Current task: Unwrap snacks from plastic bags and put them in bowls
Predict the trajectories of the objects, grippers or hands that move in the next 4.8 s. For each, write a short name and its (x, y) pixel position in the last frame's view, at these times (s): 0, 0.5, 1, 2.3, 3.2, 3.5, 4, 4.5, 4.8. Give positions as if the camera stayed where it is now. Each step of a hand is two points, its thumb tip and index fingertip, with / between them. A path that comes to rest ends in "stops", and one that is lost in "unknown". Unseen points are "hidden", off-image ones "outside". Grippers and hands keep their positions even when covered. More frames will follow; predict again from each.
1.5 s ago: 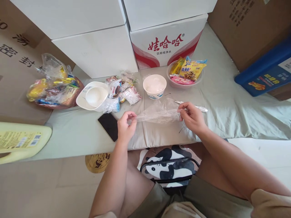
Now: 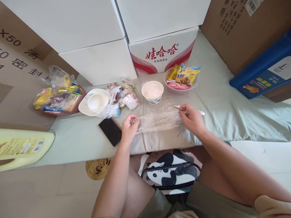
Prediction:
clear plastic wrap: (159, 119) (157, 124) (161, 130) (163, 123) (166, 134) (165, 137) (163, 130) (163, 131) (160, 125)
left hand: (138, 120)/(137, 120) (143, 120)/(144, 114) (147, 124)/(153, 121) (155, 120)/(146, 111) (158, 123)/(154, 117) (157, 124)/(155, 117) (159, 121)/(156, 122) (152, 121)/(150, 122) (152, 120)/(149, 122)
right hand: (180, 112)/(178, 111) (170, 132)/(162, 130) (168, 127)/(164, 120) (169, 121)/(170, 123) (166, 126)/(167, 127) (166, 127)/(166, 129) (167, 123)/(168, 125) (171, 119)/(173, 120) (176, 109)/(171, 110)

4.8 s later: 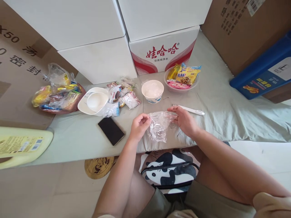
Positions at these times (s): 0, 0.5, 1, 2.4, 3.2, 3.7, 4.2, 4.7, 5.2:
clear plastic wrap: (160, 124) (160, 121) (159, 118) (164, 117) (141, 87) hidden hidden hidden hidden
red and white snack packet: (131, 100) (131, 100) (131, 100) (131, 100) (131, 100) (131, 100) (131, 100) (137, 109) (161, 117)
clear plastic wrap: (131, 100) (131, 100) (131, 100) (131, 100) (131, 100) (131, 100) (131, 100) (138, 111) (161, 118)
left hand: (152, 119)/(149, 122) (155, 120)/(153, 120) (153, 117)/(152, 115) (161, 120)/(158, 115) (141, 95)/(140, 94) (153, 93)/(155, 93) unknown
right hand: (176, 109)/(171, 110) (169, 116)/(171, 107) (167, 115)/(168, 115) (168, 121)/(172, 120) (164, 123)/(161, 124) (164, 123)/(161, 124) (163, 125)/(160, 126) (165, 126)/(161, 126) (174, 116)/(168, 112)

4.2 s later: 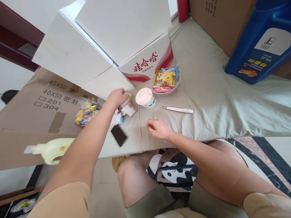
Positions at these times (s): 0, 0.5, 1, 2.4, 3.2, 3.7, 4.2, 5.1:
red and white snack packet: (129, 110) (133, 117) (152, 121) (146, 118) (147, 120) (150, 124) (150, 124) (152, 127)
clear plastic wrap: (129, 110) (134, 118) (152, 122) (146, 118) (148, 120) (150, 125) (150, 125) (151, 127)
white utility knife: (178, 110) (178, 110) (178, 110) (163, 115) (159, 117) stops
right hand: (149, 129)/(147, 130) (152, 130)/(149, 130) (160, 119)/(155, 116) (167, 116)/(166, 113) (158, 126)/(157, 126) (156, 129)/(155, 130) (155, 129)/(155, 129) (152, 124)/(151, 121)

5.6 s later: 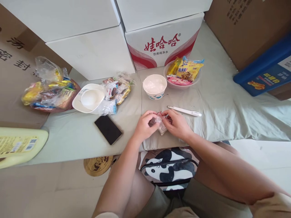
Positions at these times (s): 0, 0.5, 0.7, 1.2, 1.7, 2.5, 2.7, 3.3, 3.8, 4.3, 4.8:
clear plastic wrap: (158, 123) (151, 121) (152, 121) (154, 124) (154, 126) (154, 123) (152, 119) (155, 117) (154, 118) (156, 115) (152, 123)
left hand: (159, 123)/(158, 120) (144, 112)/(144, 115) (144, 112)/(144, 114) (150, 116)/(148, 118) (150, 116)/(149, 118) (147, 114)/(146, 117) (143, 113)/(143, 114) (147, 116)/(147, 113) (135, 113)/(136, 115) (139, 113)/(138, 113) (138, 117)/(136, 122)
right hand: (163, 119)/(161, 116) (162, 122)/(157, 117) (162, 122)/(156, 118) (161, 122)/(155, 121) (161, 122)/(155, 122) (163, 121)/(156, 122) (168, 115)/(163, 116) (164, 121)/(163, 114) (173, 115)/(172, 114) (173, 113)/(174, 114) (169, 119)/(167, 124)

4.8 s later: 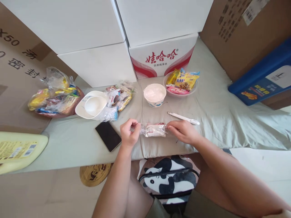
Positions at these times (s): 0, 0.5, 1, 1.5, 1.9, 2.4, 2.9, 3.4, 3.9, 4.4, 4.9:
red and white snack packet: (156, 130) (154, 131) (156, 130) (160, 127) (164, 123) (163, 123) (178, 111) (172, 117) (179, 99) (174, 82) (171, 71)
clear plastic wrap: (152, 130) (155, 134) (154, 131) (155, 130) (161, 127) (155, 122) (159, 118) (183, 114) (177, 117) (172, 113) (171, 111)
left hand: (139, 124)/(137, 128) (154, 131)/(154, 125) (150, 122)/(151, 123) (154, 122)/(153, 119) (154, 131)/(155, 122) (144, 119)/(142, 115) (144, 123)/(143, 110) (169, 124)/(164, 116) (181, 99)/(172, 101) unknown
right hand: (169, 126)/(166, 131) (165, 133)/(162, 125) (163, 133)/(160, 123) (162, 132)/(161, 124) (168, 128)/(163, 118) (168, 127)/(164, 118) (176, 116)/(177, 110) (174, 123)/(173, 114) (181, 117)/(180, 101) (183, 116)/(175, 111) (182, 113)/(173, 110)

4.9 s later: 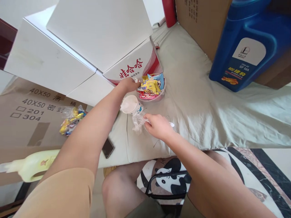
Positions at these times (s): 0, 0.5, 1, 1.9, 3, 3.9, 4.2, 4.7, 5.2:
red and white snack packet: (137, 81) (139, 88) stops
clear plastic wrap: (138, 122) (134, 133) (137, 139) (138, 142) (134, 141) (136, 133) (134, 132) (134, 135) (138, 139)
left hand: (141, 83)/(135, 83) (133, 132)/(133, 129) (137, 137)/(138, 134) (115, 139)/(114, 134) (122, 145)/(118, 144) (123, 138)/(121, 130) (117, 135)/(118, 132) (119, 134)/(118, 130) (126, 134)/(125, 127)
right hand: (148, 122)/(143, 119) (144, 134)/(139, 127) (142, 143)/(140, 142) (148, 155)/(151, 155) (149, 132)/(155, 133) (155, 130)/(157, 130) (157, 125)/(159, 125) (150, 134)/(152, 126) (154, 147)/(144, 136)

